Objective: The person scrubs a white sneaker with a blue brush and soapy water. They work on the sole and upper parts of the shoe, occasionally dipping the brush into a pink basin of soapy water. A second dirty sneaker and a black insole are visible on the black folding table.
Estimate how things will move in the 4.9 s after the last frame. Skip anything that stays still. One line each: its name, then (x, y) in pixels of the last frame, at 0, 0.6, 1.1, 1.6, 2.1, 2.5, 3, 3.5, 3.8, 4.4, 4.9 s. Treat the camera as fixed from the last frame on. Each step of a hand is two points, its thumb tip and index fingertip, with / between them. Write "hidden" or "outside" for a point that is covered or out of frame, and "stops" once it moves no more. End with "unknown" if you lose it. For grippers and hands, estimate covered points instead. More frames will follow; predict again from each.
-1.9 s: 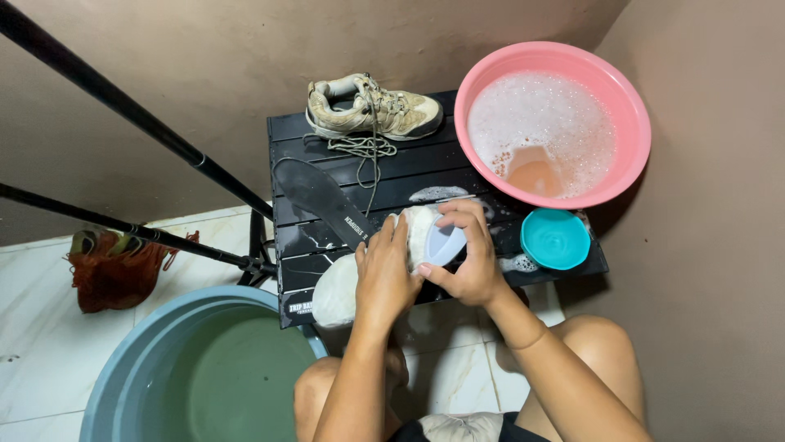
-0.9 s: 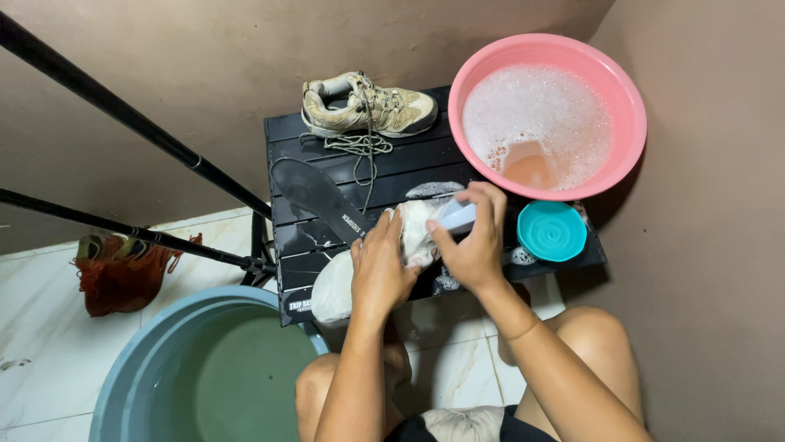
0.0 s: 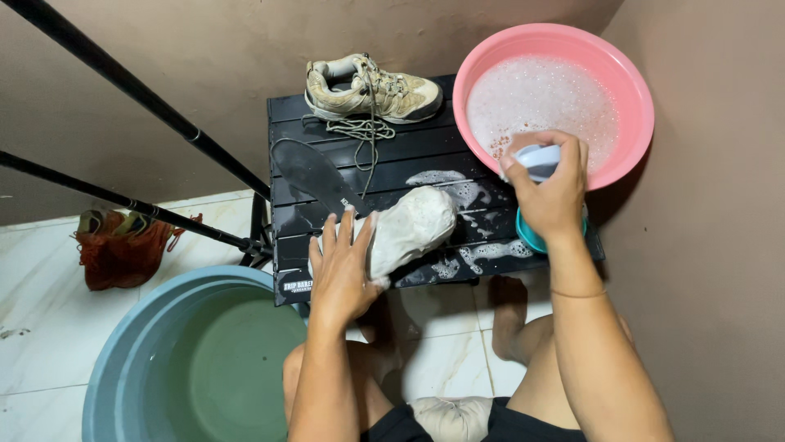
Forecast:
white and beige sneaker: (396, 238) (423, 222) (422, 222) (422, 223) (419, 225) (418, 223) (417, 224) (417, 220) (419, 221) (416, 221) (414, 215)
light blue scrub brush: (536, 161) (525, 140) (443, 193) (420, 223) (415, 218) (408, 214) (408, 223) (401, 262) (405, 239) (418, 200) (432, 215)
left hand: (382, 288)/(371, 216) (442, 271)/(392, 223) (441, 271)/(381, 220) (429, 268)/(377, 228) (437, 266)/(370, 236) (435, 268)/(367, 237) (437, 264)/(365, 237) (412, 265)/(371, 239) (420, 258)/(371, 238) (438, 264)/(370, 231) (433, 267)/(376, 228)
right hand: (506, 163)/(543, 138) (499, 156)/(527, 113) (414, 213)/(427, 197) (428, 254)/(404, 224) (408, 236)/(396, 210) (408, 236)/(390, 210) (404, 234)/(386, 210) (398, 279)/(373, 254) (400, 256)/(380, 226) (409, 209)/(402, 178) (427, 229)/(413, 200)

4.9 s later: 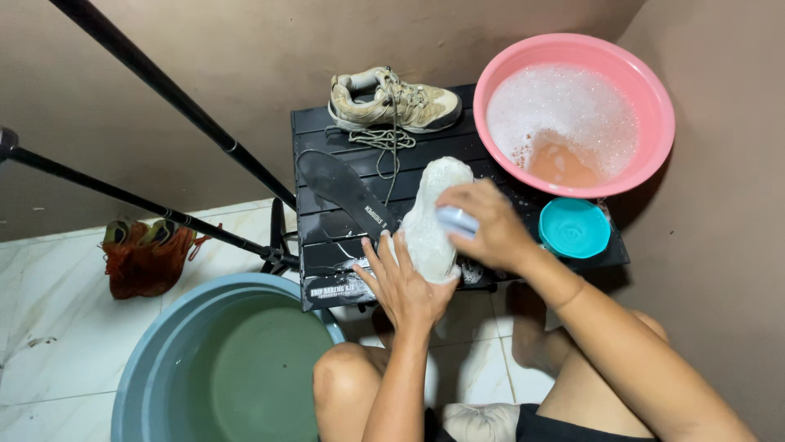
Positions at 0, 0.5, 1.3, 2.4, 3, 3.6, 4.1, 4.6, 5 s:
light blue scrub brush: (456, 221) (426, 266) (436, 231) (484, 234) (494, 237) stops
small teal bowl: (574, 227) (574, 227) (574, 227) (574, 227) (566, 226) (563, 235) (495, 174) (475, 192) (466, 238)
right hand: (450, 235)/(436, 206) (425, 283)/(402, 261) (429, 246)/(416, 215) (480, 250)/(477, 217) (543, 254)/(573, 226) (549, 265)/(576, 223) (480, 213)/(511, 165) (471, 228)/(485, 179) (472, 275)/(474, 228)

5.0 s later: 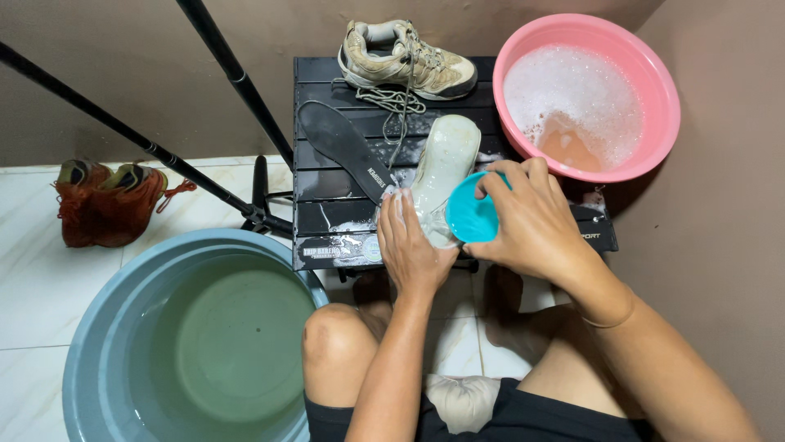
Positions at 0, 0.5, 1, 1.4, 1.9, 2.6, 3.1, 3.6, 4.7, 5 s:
white and beige sneaker: (443, 180) (446, 182) (446, 182) (446, 181) (444, 180) (437, 176) (457, 168) (443, 172) (453, 208) (447, 211)
small teal bowl: (478, 207) (491, 201) (495, 189) (510, 155) (530, 147) (566, 208) (575, 206) stops
left hand: (454, 233)/(406, 191) (437, 216)/(408, 189) (432, 215)/(409, 189) (470, 238)/(409, 188) (459, 248)/(406, 186) (457, 229)/(401, 191) (457, 229)/(415, 187) (458, 222)/(412, 183) (418, 209)/(381, 184) (380, 197)/(368, 200)
right hand: (477, 246)/(486, 199) (485, 239)/(495, 189) (494, 225)/(503, 175) (493, 194)/(519, 148) (510, 188)/(538, 144) (545, 226)/(573, 198) (476, 223)/(490, 188) (444, 254)/(472, 191) (516, 255)/(493, 197) (509, 252)/(483, 198)

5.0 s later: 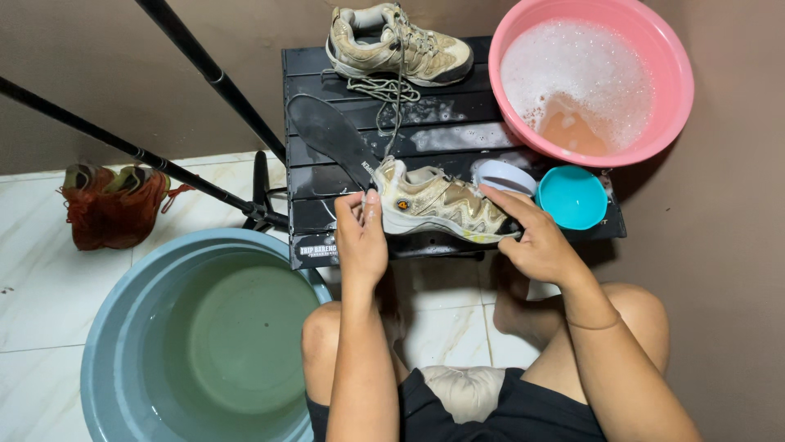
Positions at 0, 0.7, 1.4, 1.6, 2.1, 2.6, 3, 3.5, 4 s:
white and beige sneaker: (444, 204) (444, 216) (435, 202) (450, 191) (450, 182) (437, 166) stops
light blue scrub brush: (504, 179) (498, 176) (578, 112) (593, 100) (557, 122) (489, 204) (486, 197) (495, 192) (498, 191)
left hand: (373, 193)/(363, 196) (430, 255)/(417, 193) (431, 230)/(442, 203) (426, 222)/(449, 204) (430, 192)/(447, 180) (447, 219)/(443, 168) (464, 247)/(444, 175) (466, 247)/(443, 174) (473, 245)/(445, 173)
right hand: (510, 244)/(480, 189) (511, 194)/(496, 161) (589, 102)/(585, 89) (607, 101)/(589, 82) (577, 129)/(556, 109) (500, 209)/(473, 190) (458, 217)/(472, 197) (460, 215)/(476, 195) (469, 213)/(487, 187)

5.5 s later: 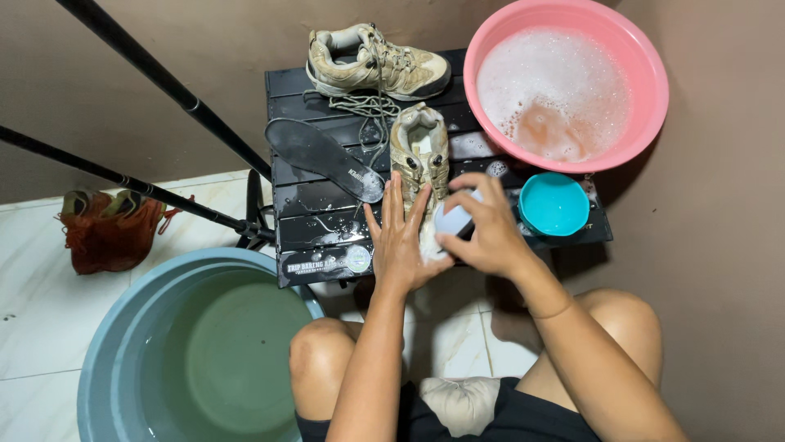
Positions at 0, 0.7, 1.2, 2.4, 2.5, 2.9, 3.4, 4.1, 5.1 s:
light blue scrub brush: (456, 216) (466, 206) (455, 224) (458, 228) (457, 242) (472, 212) (467, 219) stops
left hand: (449, 258)/(428, 184) (458, 256)/(428, 186) (432, 197)/(406, 183) (420, 189)/(403, 180) (420, 191)/(405, 181) (419, 189)/(404, 180) (423, 188)/(409, 177) (422, 185)/(413, 171) (422, 186)/(413, 171)
right hand: (439, 238)/(448, 214) (449, 218)/(466, 190) (440, 247)/(450, 213) (444, 249)/(462, 228) (442, 269)/(461, 244) (454, 226)/(479, 219) (450, 241)/(471, 224) (453, 232)/(477, 224) (453, 240)/(476, 232)

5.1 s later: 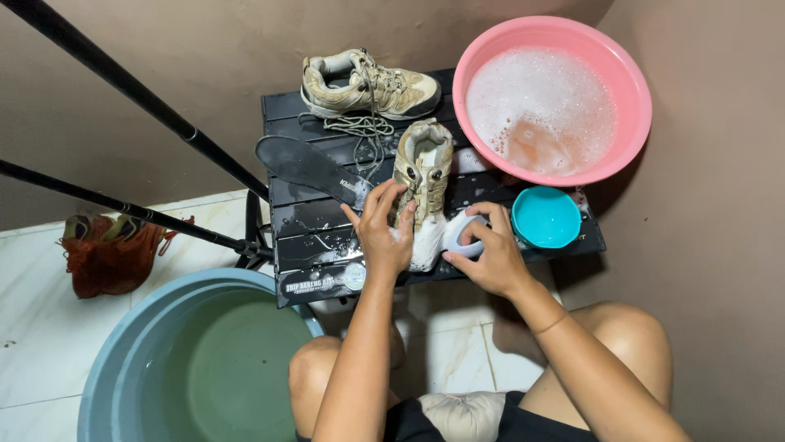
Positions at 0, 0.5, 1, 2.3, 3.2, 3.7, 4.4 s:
light blue scrub brush: (464, 235) (462, 237) (455, 244) (445, 235) (448, 231) (446, 229) (465, 217)
right hand: (448, 254)/(470, 246) (442, 256)/(463, 243) (433, 261)/(454, 241) (425, 255)/(444, 233) (429, 248)/(449, 226) (428, 245)/(450, 226) (446, 228)/(472, 218)

